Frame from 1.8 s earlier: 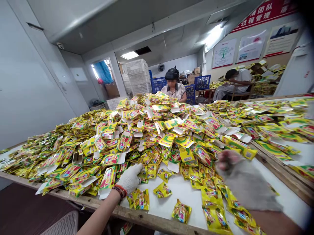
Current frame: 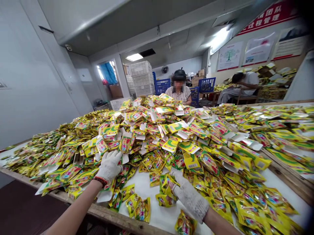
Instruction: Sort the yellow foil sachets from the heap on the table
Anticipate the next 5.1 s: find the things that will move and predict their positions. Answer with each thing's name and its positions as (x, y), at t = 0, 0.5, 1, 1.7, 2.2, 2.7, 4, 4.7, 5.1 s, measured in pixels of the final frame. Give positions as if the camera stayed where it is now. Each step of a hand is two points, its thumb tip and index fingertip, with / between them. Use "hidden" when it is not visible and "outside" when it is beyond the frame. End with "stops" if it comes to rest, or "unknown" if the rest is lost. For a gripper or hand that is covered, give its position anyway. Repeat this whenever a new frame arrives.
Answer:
yellow printed carton: hidden (154, 184) (175, 188) (177, 190) (175, 188) (172, 180) hidden hidden hidden
bunch of yellow foil sachets: (168, 185) (175, 180) (184, 185) hidden hidden hidden hidden hidden hidden
left hand: (119, 164)/(123, 155) (149, 193)/(152, 179) (176, 200)/(172, 181) (171, 199)/(173, 181) (170, 195)/(172, 179) (174, 187)/(166, 168) (169, 180)/(170, 177) (166, 175)/(166, 174) (174, 181)/(166, 176)
right hand: (166, 182)/(165, 177) (174, 175)/(173, 172) (182, 181)/(176, 174) (184, 185)/(175, 174) (182, 189)/(182, 194) (176, 185)/(174, 186) (176, 180)/(171, 174) (179, 184)/(182, 186) (183, 178)/(187, 180)

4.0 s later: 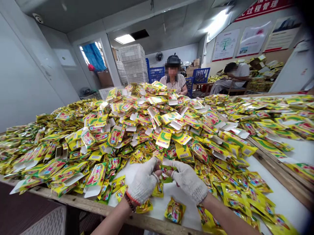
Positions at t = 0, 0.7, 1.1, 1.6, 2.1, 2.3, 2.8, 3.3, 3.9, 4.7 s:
bunch of yellow foil sachets: (167, 172) (167, 174) (169, 168) (167, 172) (174, 166) (174, 160) (172, 162) (178, 169) (176, 172) hidden
yellow printed carton: hidden hidden hidden hidden hidden (155, 146) (165, 157) (156, 169) (165, 177) (162, 176)
left hand: (160, 171)/(161, 168) (157, 166)/(157, 165) (165, 172)/(157, 167) (167, 171)/(158, 172) (162, 141)/(164, 138) (157, 145)/(158, 140) (162, 155)/(163, 150) (156, 174)/(153, 160) (158, 186)/(161, 168) (165, 181)/(163, 171)
right hand: (167, 171)/(162, 165) (170, 174)/(173, 176) (174, 169)/(178, 170) (170, 170)/(171, 169) (174, 165)/(172, 161) (178, 165)/(170, 159) (176, 173)/(168, 167) (177, 165)/(173, 164) (176, 170)/(172, 171) (166, 178)/(167, 185)

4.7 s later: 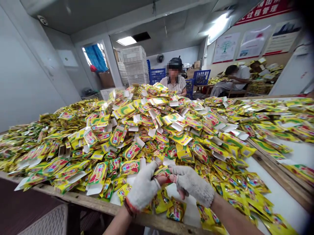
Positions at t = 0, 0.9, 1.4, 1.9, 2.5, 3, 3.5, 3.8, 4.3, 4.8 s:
bunch of yellow foil sachets: hidden (161, 197) (162, 178) (164, 178) (167, 169) (169, 167) hidden hidden hidden hidden
yellow printed carton: (132, 167) (132, 167) (132, 167) (132, 167) (156, 172) (162, 169) (165, 164) (165, 165) hidden hidden
left hand: (166, 178)/(164, 170) (115, 163)/(118, 157) (158, 173)/(155, 170) (151, 171)/(153, 167) (154, 181)/(156, 159) (154, 176)/(159, 161) (158, 170)/(164, 154) (166, 173)/(166, 166) (117, 160)/(119, 160) (119, 156)/(120, 154)
right hand: (167, 176)/(168, 183) (161, 203)/(159, 189) (164, 174)/(165, 173) (163, 174)/(160, 167) (164, 165)/(163, 161) (170, 166)/(166, 160) (169, 167)/(163, 167) (164, 170)/(168, 176) (228, 143)/(226, 147) (145, 191)/(144, 179)

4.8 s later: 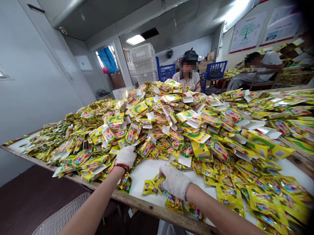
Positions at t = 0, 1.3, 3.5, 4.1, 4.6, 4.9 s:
bunch of yellow foil sachets: (159, 181) (175, 169) (191, 182) hidden hidden hidden
yellow printed carton: hidden hidden (176, 181) (174, 174) (173, 176) (288, 111)
left hand: (133, 153)/(135, 151) (172, 169)/(164, 167) (166, 184)/(174, 169) (165, 182)/(171, 164) (174, 177)/(169, 179) (145, 154)/(149, 146)
right hand: (161, 188)/(159, 176) (181, 170)/(181, 169) (190, 178)/(186, 178) (182, 169)/(181, 174) unknown

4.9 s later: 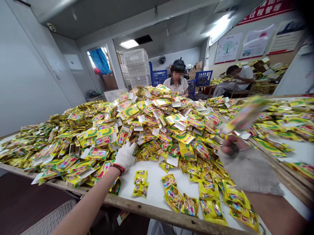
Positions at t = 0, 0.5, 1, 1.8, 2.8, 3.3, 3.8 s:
bunch of yellow foil sachets: hidden (167, 182) (167, 169) (167, 169) (172, 171) hidden hidden
yellow printed carton: (104, 171) (104, 171) (104, 171) (104, 173) (161, 179) stops
left hand: (136, 155)/(139, 147) (149, 157)/(149, 158) (165, 166)/(162, 167) (100, 176)/(113, 167) (159, 187)/(158, 169) (160, 185)/(159, 169) (161, 186)/(161, 169)
right hand: (225, 139)/(222, 142) (172, 187)/(170, 178) (169, 167)/(169, 167) (168, 166)/(166, 162) (171, 170)/(168, 165) (170, 169)/(171, 172) unknown

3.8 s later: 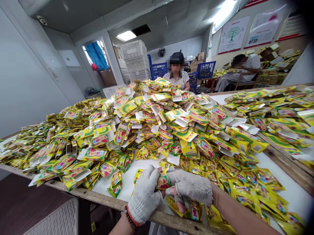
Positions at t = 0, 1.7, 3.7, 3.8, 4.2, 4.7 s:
yellow printed carton: hidden hidden hidden hidden (115, 141) (157, 176)
left hand: (161, 188)/(161, 169) (130, 170)/(130, 156) (158, 164)/(153, 164) (143, 152)/(141, 149) (117, 141)/(116, 138) (156, 189)/(151, 166)

